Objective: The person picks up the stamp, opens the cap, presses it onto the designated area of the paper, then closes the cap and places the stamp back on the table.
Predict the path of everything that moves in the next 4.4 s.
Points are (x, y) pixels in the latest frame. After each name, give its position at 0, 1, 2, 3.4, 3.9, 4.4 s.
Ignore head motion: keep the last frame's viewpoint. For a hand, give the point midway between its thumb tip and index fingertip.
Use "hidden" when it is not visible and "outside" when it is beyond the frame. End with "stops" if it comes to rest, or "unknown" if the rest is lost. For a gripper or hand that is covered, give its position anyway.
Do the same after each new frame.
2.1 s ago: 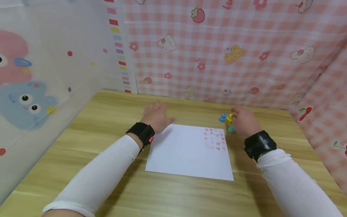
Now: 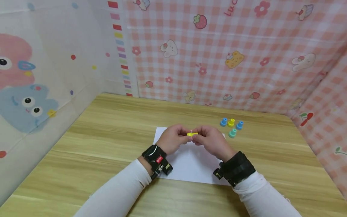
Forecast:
yellow stamp: (192, 134) (204, 127) (201, 132) (201, 132) (202, 131) (200, 126)
yellow stamp cap: (189, 134) hidden hidden (179, 128) stops
left hand: (190, 134) (181, 128) stops
right hand: (190, 134) (201, 125) (199, 129) (198, 130) (199, 129) (199, 126)

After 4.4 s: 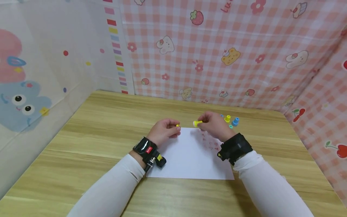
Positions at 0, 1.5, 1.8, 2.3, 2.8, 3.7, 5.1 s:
yellow stamp: (197, 123) (185, 129) (186, 126) (230, 118) (238, 129) (238, 131) (240, 131)
mint green stamp: (231, 127) (231, 127) (231, 127) (231, 127) (231, 127) (231, 127) (202, 126)
right hand: (195, 123) (185, 131) (188, 126) (229, 115) (236, 125) (233, 128) (201, 124)

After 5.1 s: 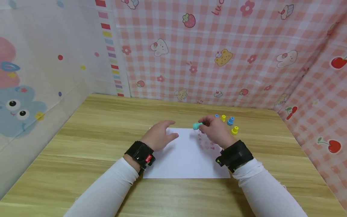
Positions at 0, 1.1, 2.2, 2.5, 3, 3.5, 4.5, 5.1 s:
mint green stamp: (197, 126) (182, 131) (181, 131) (182, 131) (192, 124) (195, 128) (194, 132) (194, 133)
mint green stamp cap: (195, 127) (179, 131) (178, 131) (177, 131) (174, 127) stops
right hand: (197, 124) (181, 131) (181, 131) (181, 131) (190, 123) (193, 126) (192, 131) (192, 132)

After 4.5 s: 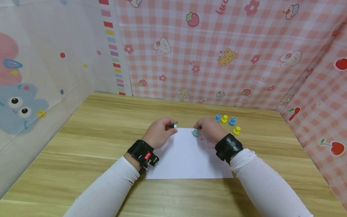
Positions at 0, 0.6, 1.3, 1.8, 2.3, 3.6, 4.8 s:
mint green stamp: (196, 132) (196, 133) (195, 133) (195, 133) (195, 133) (187, 129) (184, 133)
mint green stamp cap: (175, 126) (176, 126) (176, 126) (176, 127) (176, 126) (181, 129) (182, 132)
left hand: (177, 126) (177, 126) (177, 126) (177, 126) (177, 126) (182, 129) (184, 132)
right hand: (194, 130) (194, 132) (193, 131) (193, 131) (193, 131) (188, 129) (185, 133)

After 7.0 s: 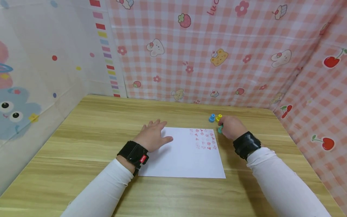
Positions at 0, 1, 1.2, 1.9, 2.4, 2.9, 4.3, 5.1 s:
blue stamp: hidden (226, 121) (226, 121) (223, 114) (192, 125) (179, 131) (181, 133) (189, 127)
blue stamp cap: hidden hidden hidden hidden (189, 125) (177, 131) (177, 133) (174, 129)
right hand: (217, 126) (223, 117) (223, 117) (220, 111) (193, 123) (182, 131) (181, 133) (188, 127)

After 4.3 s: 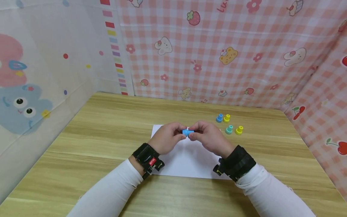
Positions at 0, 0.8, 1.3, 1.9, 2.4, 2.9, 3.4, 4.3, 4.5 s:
blue stamp: (188, 132) (196, 127) (199, 134) (198, 136) stops
right hand: (188, 132) (195, 126) (197, 132) (196, 134) stops

